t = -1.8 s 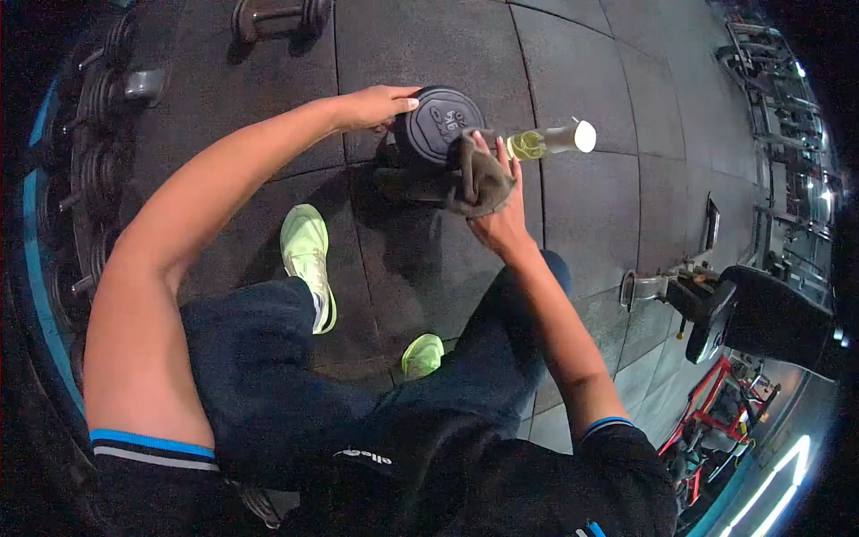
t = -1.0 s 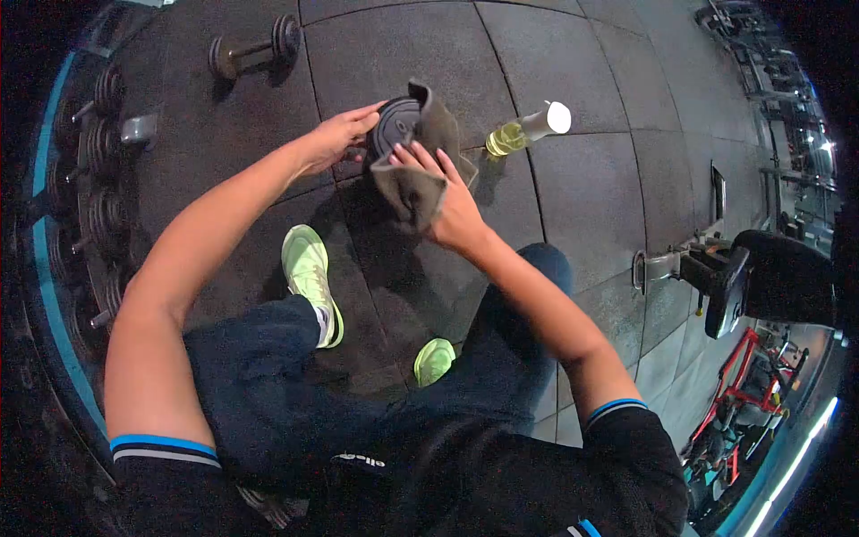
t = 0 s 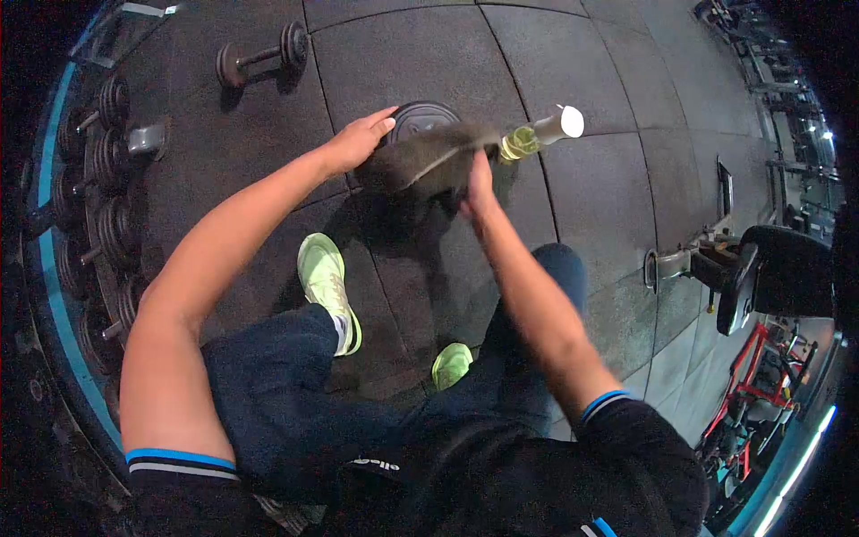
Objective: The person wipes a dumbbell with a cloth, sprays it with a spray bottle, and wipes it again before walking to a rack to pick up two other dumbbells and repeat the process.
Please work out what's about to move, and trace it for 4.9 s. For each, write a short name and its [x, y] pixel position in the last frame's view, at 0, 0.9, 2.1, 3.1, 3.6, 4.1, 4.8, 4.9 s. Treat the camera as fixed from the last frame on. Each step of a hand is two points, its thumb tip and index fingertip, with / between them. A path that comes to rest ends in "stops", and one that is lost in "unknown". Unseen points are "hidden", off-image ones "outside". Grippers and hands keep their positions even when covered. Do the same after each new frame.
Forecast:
black round-headed dumbbell: [421, 134] [437, 143] [439, 142] [455, 143] [455, 146] [451, 145] [451, 144] [443, 144]
olive-brown cloth: [424, 161] [499, 174] [467, 155] [486, 163] [518, 128] [501, 126] [496, 189] [491, 192]
left hand: [392, 119]/[397, 108] [400, 150]/[421, 101] [420, 167]/[422, 110] [427, 173]/[455, 104] [426, 170]/[473, 105] [420, 165]/[472, 105] [411, 185]/[423, 127] [405, 205]/[401, 151]
right hand: [473, 139]/[451, 137] [443, 187]/[456, 147] [469, 130]/[468, 130] [479, 147]/[476, 151] [455, 155]/[485, 110] [463, 148]/[472, 122] [468, 167]/[455, 158] [462, 168]/[454, 158]

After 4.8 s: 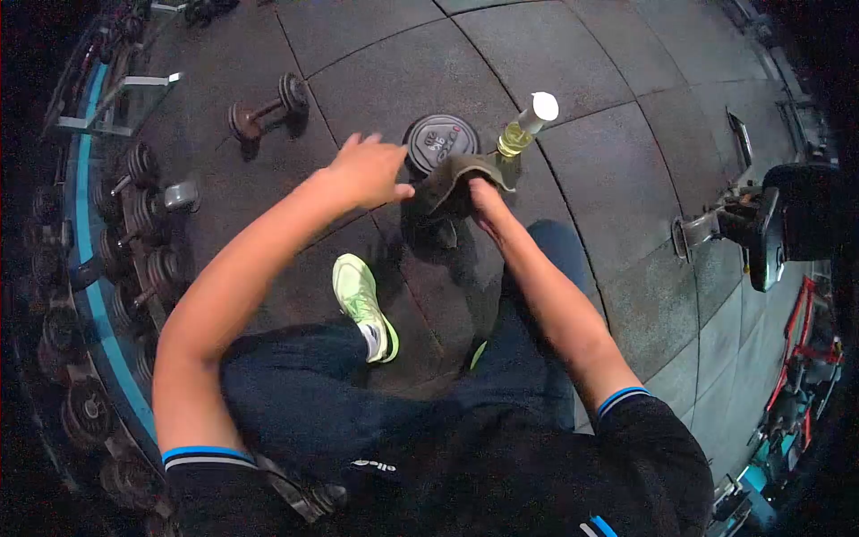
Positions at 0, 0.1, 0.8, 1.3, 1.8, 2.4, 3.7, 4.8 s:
black round-headed dumbbell: [440, 153] [433, 155] [425, 189] [405, 212] [395, 237] [386, 245] [414, 178] [412, 174]
olive-brown cloth: [454, 183] [457, 188] [480, 237] [428, 264] [401, 261] [468, 240] [418, 250] [418, 250]
left hand: [401, 196]/[403, 145] [394, 214]/[386, 170] [367, 236]/[357, 193] [370, 264]/[358, 231] [362, 253]/[351, 219] [353, 252]/[343, 223] [381, 378]/[385, 332] [437, 387]/[447, 348]
right hand: [461, 170]/[450, 165] [456, 173]/[449, 165] [436, 221]/[431, 210] [408, 274]/[412, 243] [427, 282]/[415, 259] [511, 202]/[519, 188] [409, 167]/[422, 171] [510, 107]/[530, 98]

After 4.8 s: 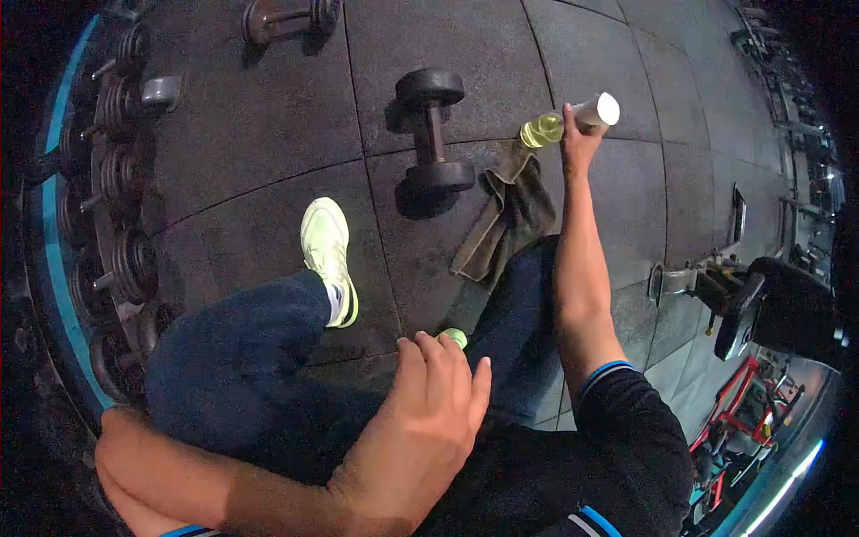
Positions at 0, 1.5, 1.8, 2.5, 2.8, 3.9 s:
clear spray bottle with white top: [566, 124] [501, 153] [504, 156] [512, 171] [500, 234] [552, 139]
left hand: [453, 409]/[469, 361] [435, 421]/[455, 373] [436, 425]/[455, 376] [434, 430]/[457, 380] [422, 429]/[443, 381] [429, 429]/[452, 382]
right hand: [565, 105]/[585, 104] [484, 124]/[490, 119] [484, 124]/[493, 105] [494, 148]/[498, 121] [484, 216]/[488, 190] [543, 112]/[578, 101]

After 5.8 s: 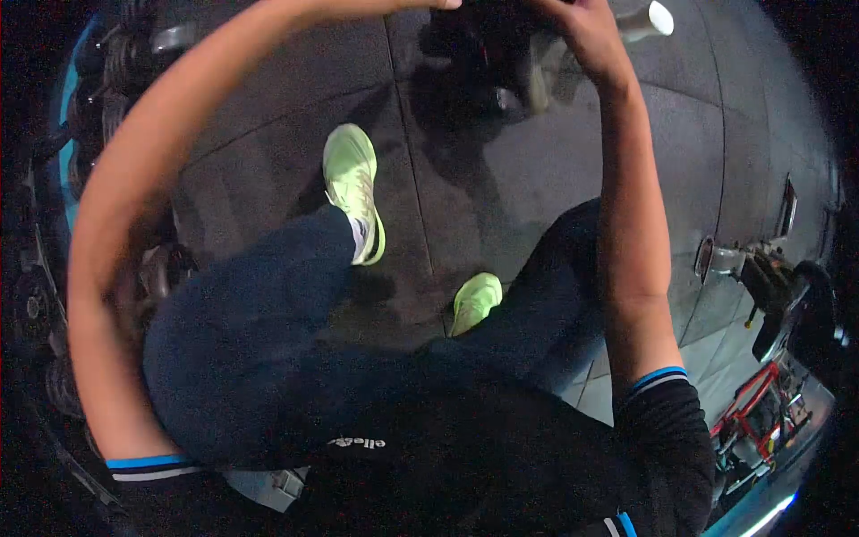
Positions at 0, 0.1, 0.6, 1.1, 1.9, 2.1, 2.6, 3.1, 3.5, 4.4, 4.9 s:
black round-headed dumbbell: [494, 67] [494, 67] [494, 67] [494, 67] [494, 67] [494, 45] [470, 52] [450, 39] [441, 42] [434, 33] [439, 46]
olive-brown cloth: hidden hidden hidden outside outside outside outside outside outside [461, 29] [434, 68]

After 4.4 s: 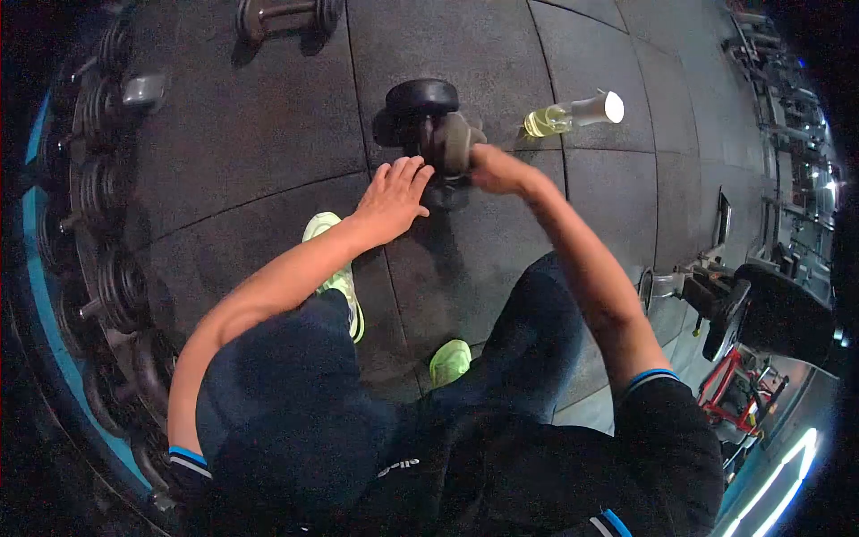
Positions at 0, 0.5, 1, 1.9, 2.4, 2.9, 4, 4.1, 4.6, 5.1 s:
black round-headed dumbbell: [425, 140] [422, 147] [414, 148] [466, 144] [462, 142] [454, 142] [453, 140] [456, 139] [439, 137] [448, 139]
olive-brown cloth: [454, 142] [426, 174] [406, 182] [462, 188] [460, 183] [451, 173] [447, 201] [450, 200] [444, 165] [450, 173]
left hand: [424, 209]/[428, 167] [392, 199]/[390, 181] [382, 204]/[375, 190] [461, 187]/[434, 176] [445, 201]/[435, 187] [442, 214]/[430, 189] [441, 175]/[419, 180] [442, 173]/[431, 178] [431, 189]/[418, 187] [448, 192]/[414, 176]
right hand: [473, 174]/[459, 162] [421, 218]/[419, 192] [418, 215]/[425, 186] [487, 159]/[481, 174] [440, 193]/[462, 174] [434, 193]/[464, 178] [450, 151]/[463, 175] [455, 148]/[466, 172] [432, 176]/[461, 167] [460, 173]/[481, 173]

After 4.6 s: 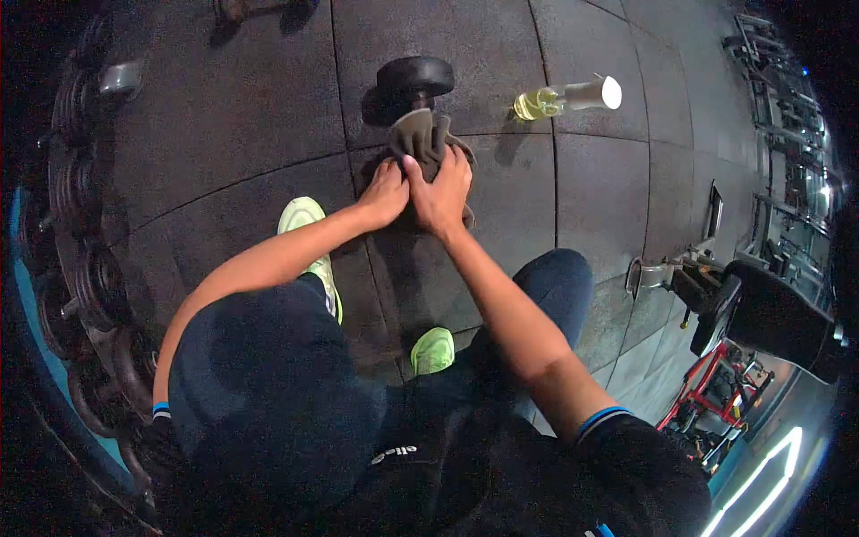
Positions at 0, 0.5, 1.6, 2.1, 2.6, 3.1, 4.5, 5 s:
black round-headed dumbbell: [421, 118] [430, 120] [415, 131] [418, 126] [407, 125] [404, 133] [386, 125] [402, 125]
olive-brown cloth: [427, 148] [434, 156] [381, 129] [391, 133] [392, 140] [400, 40] [391, 122] [409, 112]
left hand: [412, 173]/[400, 170] [431, 176]/[396, 159] [411, 188]/[385, 152] [410, 195]/[405, 161] [367, 199]/[370, 171] [396, 199]/[384, 170] [385, 200]/[373, 182] [398, 195]/[380, 176]
right hand: [413, 159]/[445, 149] [444, 156]/[467, 157] [394, 117]/[421, 113] [413, 114]/[418, 112] [408, 157]/[415, 153] [405, 39]/[414, 12] [408, 92]/[388, 48] [427, 94]/[441, 76]

